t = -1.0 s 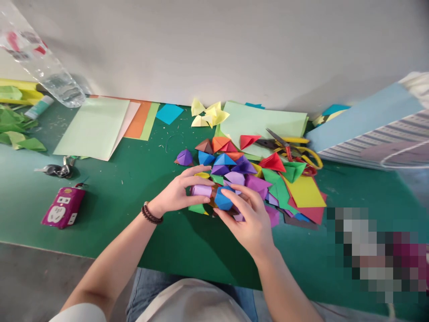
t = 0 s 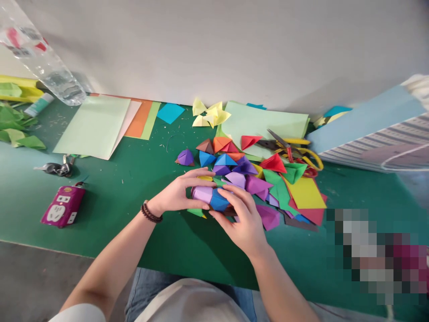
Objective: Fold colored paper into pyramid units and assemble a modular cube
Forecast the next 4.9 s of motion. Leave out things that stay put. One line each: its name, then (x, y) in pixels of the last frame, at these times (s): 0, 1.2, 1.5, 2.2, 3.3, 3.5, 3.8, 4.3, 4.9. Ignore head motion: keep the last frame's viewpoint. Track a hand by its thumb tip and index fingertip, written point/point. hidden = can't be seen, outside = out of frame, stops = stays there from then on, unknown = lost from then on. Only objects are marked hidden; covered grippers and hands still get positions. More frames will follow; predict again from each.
multicolored modular paper cube: (209, 199) (219, 190) (214, 193) (212, 202) (212, 202) (212, 203) (212, 203) (212, 202) (208, 198)
left hand: (209, 211)/(219, 186) (225, 215)/(224, 179) (208, 192)/(217, 175) (202, 197)/(217, 185) (203, 197)/(213, 182) (206, 201)/(216, 184) (206, 198)/(218, 185) (206, 186)/(219, 178) (195, 178)/(206, 171)
right hand: (214, 209)/(217, 191) (226, 204)/(231, 185) (226, 207)/(226, 187) (218, 214)/(220, 195) (219, 213)/(217, 194) (219, 214)/(219, 194) (218, 214)/(220, 197) (221, 210)/(221, 192) (224, 206)/(226, 190)

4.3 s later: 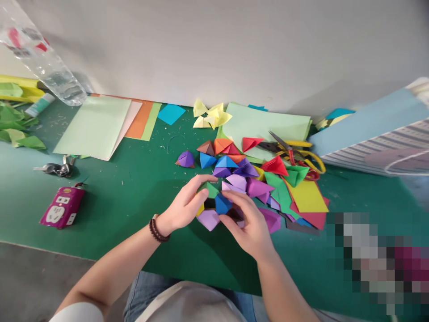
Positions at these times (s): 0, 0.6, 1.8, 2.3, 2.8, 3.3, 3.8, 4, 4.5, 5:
multicolored modular paper cube: (212, 205) (208, 200) (207, 195) (201, 189) (202, 184) (200, 191) stops
dark purple paper pyramid unit: (186, 160) (186, 160) (186, 160) (186, 160) (186, 160) (186, 160) (185, 150) (220, 170) (229, 226) (234, 203)
left hand: (207, 189)/(219, 181) (195, 181)/(206, 174) (195, 178)/(203, 174) (178, 180)/(193, 185) (195, 172)/(194, 163) (178, 163)/(174, 152) (186, 161)/(189, 142) (211, 181)/(229, 157) (215, 211)/(222, 177) (201, 230)/(204, 167)
right hand: (222, 214)/(221, 195) (225, 209)/(227, 192) (240, 213)/(240, 188) (212, 202)/(212, 178) (234, 189)/(230, 174) (240, 180)/(228, 170) (235, 170)/(231, 154) (225, 185)/(224, 155) (236, 199)/(229, 188) (216, 254)/(205, 241)

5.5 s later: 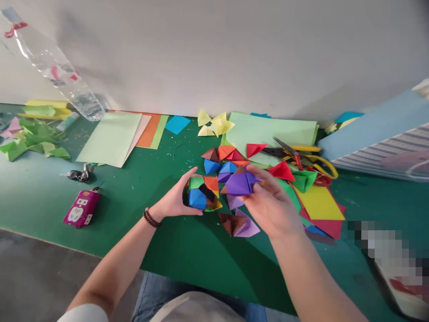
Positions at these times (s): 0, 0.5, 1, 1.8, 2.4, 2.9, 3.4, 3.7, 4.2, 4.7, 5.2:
multicolored modular paper cube: (204, 193) (205, 191) (206, 192) (206, 192) (209, 193) (209, 195) (208, 199) (206, 203) (207, 208) stops
dark purple paper pyramid unit: (239, 184) (235, 190) (227, 197) (225, 200) (221, 200) (219, 202) (222, 200) (220, 202) (219, 206) stops
left hand: (202, 215)/(198, 166) (206, 213)/(199, 168) (206, 215)/(211, 189) (206, 214)/(210, 193) (206, 216)/(210, 193) (208, 219)/(213, 193) (202, 204)/(202, 175) (198, 184)/(208, 182) (203, 194)/(209, 190) (201, 191)/(207, 189) (201, 190)/(207, 189)
right hand: (255, 185)/(244, 169) (231, 198)/(240, 181) (226, 203)/(225, 186) (222, 204)/(224, 191) (218, 207)/(219, 192) (216, 209)/(217, 192) (221, 208)/(224, 188) (219, 208)/(219, 191) (220, 207)/(216, 195) stops

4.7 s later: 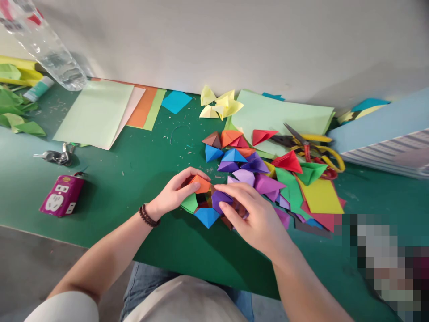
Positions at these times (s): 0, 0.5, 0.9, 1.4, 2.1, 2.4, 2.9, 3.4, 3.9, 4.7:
multicolored modular paper cube: (206, 200) (206, 201) (207, 202) (206, 202) (206, 202) (205, 202) (204, 206) (208, 196) (212, 185) (205, 195)
left hand: (201, 182)/(207, 179) (201, 181)/(207, 179) (202, 182)/(208, 180) (203, 181)/(209, 180) (203, 181)/(211, 180) (204, 184)/(212, 183) (207, 190)/(213, 191) (203, 190)/(212, 170) (215, 210)/(212, 170) (202, 192)/(209, 177)
right hand: (224, 203)/(216, 189) (222, 202)/(217, 190) (222, 202)/(213, 189) (222, 203)/(216, 191) (220, 203)/(213, 189) (218, 203)/(216, 188) (216, 204)/(214, 193) (222, 202)/(219, 188) (223, 199)/(229, 182) (209, 201)/(211, 182)

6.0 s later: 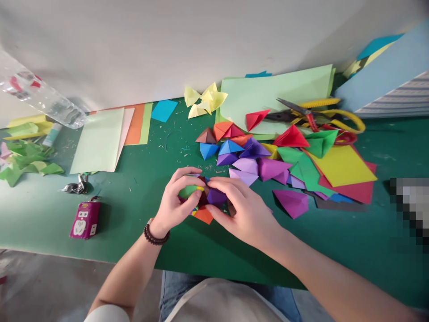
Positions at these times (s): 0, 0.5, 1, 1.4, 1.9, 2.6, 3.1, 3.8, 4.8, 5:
multicolored modular paper cube: (203, 199) (200, 200) (199, 201) (200, 202) (203, 201) (202, 200) (202, 199) (203, 186) stops
dark purple paper pyramid unit: (216, 196) (212, 197) (210, 198) (210, 199) (212, 197) (214, 195) (213, 195) (217, 180) hidden hidden
left hand: (200, 190)/(205, 188) (191, 189)/(201, 183) (189, 187)/(197, 183) (189, 187)/(198, 184) (194, 201)/(204, 189) (199, 199)/(205, 184) (200, 197)/(205, 179) (195, 189)/(193, 175) (191, 199)/(197, 193) (192, 201)/(197, 191)
right hand: (211, 203)/(205, 185) (212, 204)/(201, 188) (212, 205)/(202, 192) (211, 205)/(204, 193) (213, 202)/(206, 191) (211, 201)/(206, 189) (212, 199)/(208, 187) (217, 188)/(215, 173) (216, 197)/(216, 184) (216, 200)/(220, 187)

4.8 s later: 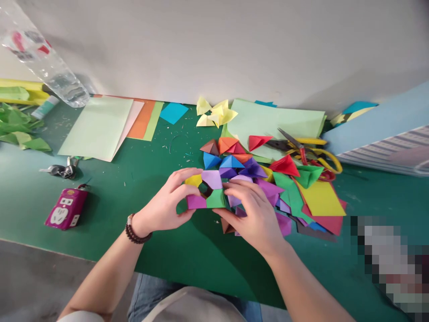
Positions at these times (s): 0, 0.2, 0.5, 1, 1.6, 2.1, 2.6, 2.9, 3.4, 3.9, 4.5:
multicolored modular paper cube: (206, 191) (205, 192) (204, 192) (202, 190) (202, 191) (204, 201) (207, 191) (212, 180) (199, 180) (219, 188) (220, 202)
left hand: (193, 204)/(202, 199) (192, 207)/(201, 197) (198, 213)/(203, 192) (196, 201)/(198, 184) (186, 188)/(197, 191) (202, 196)/(201, 209) (209, 194)/(206, 204) (194, 181)/(189, 195) (179, 179)/(184, 182) (189, 181)/(193, 192) (197, 205)/(189, 216)
right hand: (217, 206)/(220, 194) (216, 209)/(222, 197) (221, 202)/(225, 198) (218, 195)/(223, 193) (215, 183)/(211, 177) (216, 202)/(213, 194) (216, 202)/(217, 189) (254, 184)/(236, 181) (254, 196)/(227, 193) (261, 202)/(245, 204) (250, 211)/(239, 209)

